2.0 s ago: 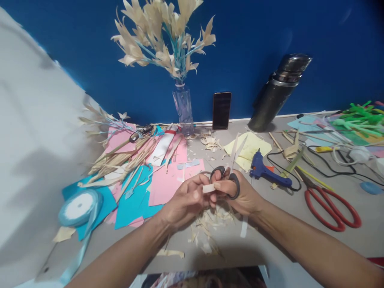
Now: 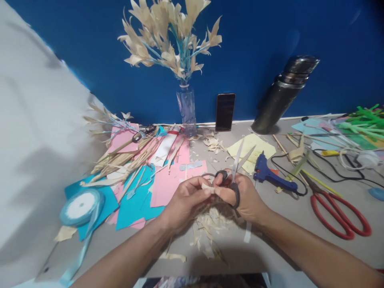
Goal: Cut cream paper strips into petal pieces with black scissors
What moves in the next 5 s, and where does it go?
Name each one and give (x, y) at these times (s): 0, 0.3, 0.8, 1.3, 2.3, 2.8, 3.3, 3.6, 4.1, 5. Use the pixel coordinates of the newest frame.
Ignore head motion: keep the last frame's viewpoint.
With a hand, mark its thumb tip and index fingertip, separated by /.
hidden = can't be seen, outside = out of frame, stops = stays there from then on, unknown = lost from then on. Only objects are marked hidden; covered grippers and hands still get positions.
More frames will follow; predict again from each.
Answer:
black-handled scissors: (232, 177) (229, 176) (227, 178) (212, 190) (210, 196) (210, 197) (222, 181) (228, 180) (214, 191) (212, 201)
small cream paper petal piece: (208, 188) (205, 186) (205, 184) (194, 173) (193, 175) (193, 174) (192, 186) (207, 192) (194, 179) (189, 176)
left hand: (213, 190)/(208, 191) (210, 187)/(206, 189) (210, 188)/(205, 191) (197, 176)/(193, 179) (194, 176)/(192, 181) (194, 176)/(191, 180) (196, 183)/(191, 186) (210, 193)/(202, 197) (196, 178)/(188, 179) (189, 175)/(184, 176)
right hand: (210, 193)/(217, 186) (207, 191)/(215, 186) (208, 195)/(213, 188) (207, 203)/(209, 205) (200, 212)/(217, 217) (203, 211)/(218, 218) (210, 196)/(213, 193) (211, 194)/(215, 189) (208, 204)/(212, 209) (206, 216)/(218, 222)

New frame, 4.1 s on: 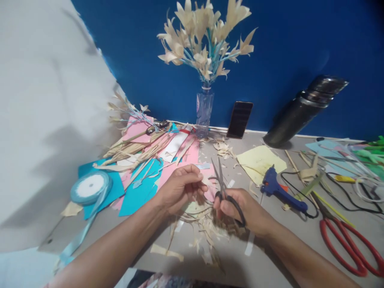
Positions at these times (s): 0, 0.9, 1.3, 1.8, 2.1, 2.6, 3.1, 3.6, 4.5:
black-handled scissors: (223, 194) (219, 205) (219, 203) (219, 203) (228, 191) (241, 182) (243, 183) (244, 182) (236, 187)
small cream paper petal piece: (205, 179) (200, 175) (199, 174) (198, 174) (200, 177) (214, 184) (221, 194) (222, 189) (216, 186)
left hand: (207, 178)/(198, 179) (201, 174)/(194, 175) (200, 173)/(193, 174) (200, 173)/(193, 174) (201, 175)/(195, 176) (214, 184)/(206, 185) (221, 193)/(214, 194) (220, 192)/(217, 194) (219, 190)/(212, 192)
right hand: (217, 206)/(217, 213) (213, 218)/(222, 227) (212, 217)/(225, 228) (212, 215)/(229, 227) (215, 204)/(224, 209) (220, 193)/(222, 185) (223, 200)/(225, 190) (224, 197)/(224, 185) (219, 199)/(223, 197)

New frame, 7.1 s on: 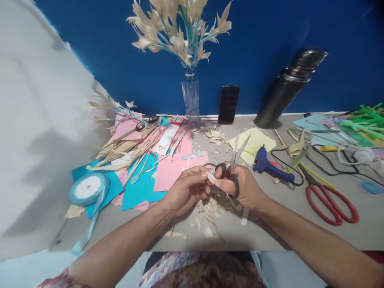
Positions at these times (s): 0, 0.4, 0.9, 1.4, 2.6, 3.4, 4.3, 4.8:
black-handled scissors: (230, 168) (211, 185) (210, 186) (211, 186) (212, 180) (210, 184) (230, 172) (232, 169)
small cream paper petal piece: (212, 178) (196, 164) (193, 165) (192, 164) (200, 165) (197, 167) (211, 188) (212, 186)
left hand: (211, 176)/(209, 178) (196, 164)/(191, 168) (195, 163)/(190, 169) (194, 163)/(191, 168) (204, 168)/(199, 171) (202, 170)/(197, 172) (211, 192)/(209, 189) (217, 188)/(207, 189)
right hand: (211, 185)/(219, 178) (207, 198)/(212, 203) (203, 201)/(216, 206) (205, 201)/(220, 209) (211, 186)/(212, 202) (208, 194)/(219, 208) (213, 188)/(217, 181) (215, 187)/(220, 180)

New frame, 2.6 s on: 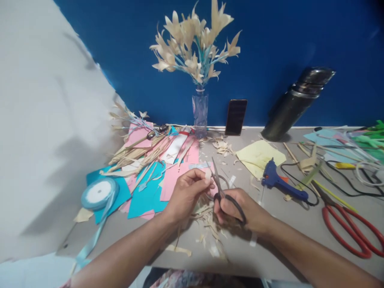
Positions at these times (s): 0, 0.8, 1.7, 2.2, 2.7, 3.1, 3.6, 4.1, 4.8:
black-handled scissors: (220, 193) (218, 197) (239, 186) (240, 183) (246, 184) (245, 184) (234, 180) (219, 201) (218, 200)
small cream paper petal piece: (208, 177) (205, 178) (219, 201) (220, 199) (221, 196) (218, 184) (213, 182) (199, 174) (200, 176)
left hand: (212, 180)/(207, 182) (210, 181)/(205, 184) (219, 206)/(217, 203) (226, 202)/(215, 202) (224, 204)/(217, 202) (226, 193)/(218, 190) (217, 183)/(210, 186) (202, 178)/(197, 179) (203, 180)/(197, 179)
right hand: (219, 200)/(219, 217) (215, 208)/(227, 224) (221, 202)/(225, 195) (223, 201)/(228, 193) (225, 193)/(229, 189) (222, 189)/(224, 187) (214, 187)/(219, 187) (215, 212)/(220, 224) (214, 214)/(224, 225)

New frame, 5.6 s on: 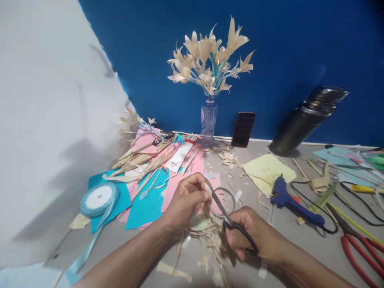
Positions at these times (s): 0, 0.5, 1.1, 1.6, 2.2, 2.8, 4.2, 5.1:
black-handled scissors: (227, 220) (227, 220) (251, 201) (247, 202) (244, 202) (236, 202) (252, 180) (257, 194)
small cream paper petal piece: (208, 190) (208, 190) (225, 203) (226, 202) (227, 207) (233, 151) hidden hidden
cream paper strip: hidden hidden hidden hidden hidden hidden (208, 203) (233, 208)
left hand: (211, 196)/(206, 193) (211, 196)/(205, 193) (231, 209)/(223, 205) (230, 204)/(224, 206) (231, 208)/(223, 212) (234, 152)/(232, 153) (207, 196)/(206, 200) (238, 208)/(231, 215)
right hand: (226, 242)/(234, 252) (226, 239)/(236, 252) (227, 210)/(231, 204) (225, 210)/(232, 207) (227, 215)/(233, 209) (232, 211)/(237, 212) (238, 187)/(244, 190) (239, 202)/(241, 203)

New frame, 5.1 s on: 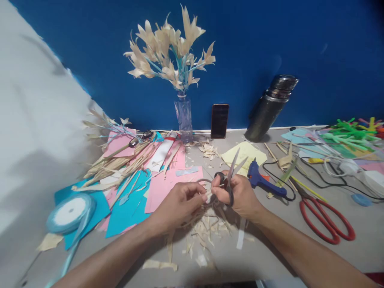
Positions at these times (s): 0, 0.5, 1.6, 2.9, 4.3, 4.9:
black-handled scissors: (228, 180) (223, 177) (211, 200) (222, 193) (226, 180) (223, 184)
cream paper strip: (208, 197) (197, 178) (188, 183) (206, 200) (206, 203) (206, 199)
left hand: (212, 196)/(207, 204) (195, 183)/(191, 193) (183, 171)/(188, 178) (203, 197)/(208, 199) (196, 203)/(199, 203) (206, 200)/(200, 204)
right hand: (213, 190)/(215, 191) (213, 189)/(215, 185) (204, 212)/(226, 210) (212, 197)/(213, 192) (210, 200)/(213, 196) (209, 202)/(210, 192)

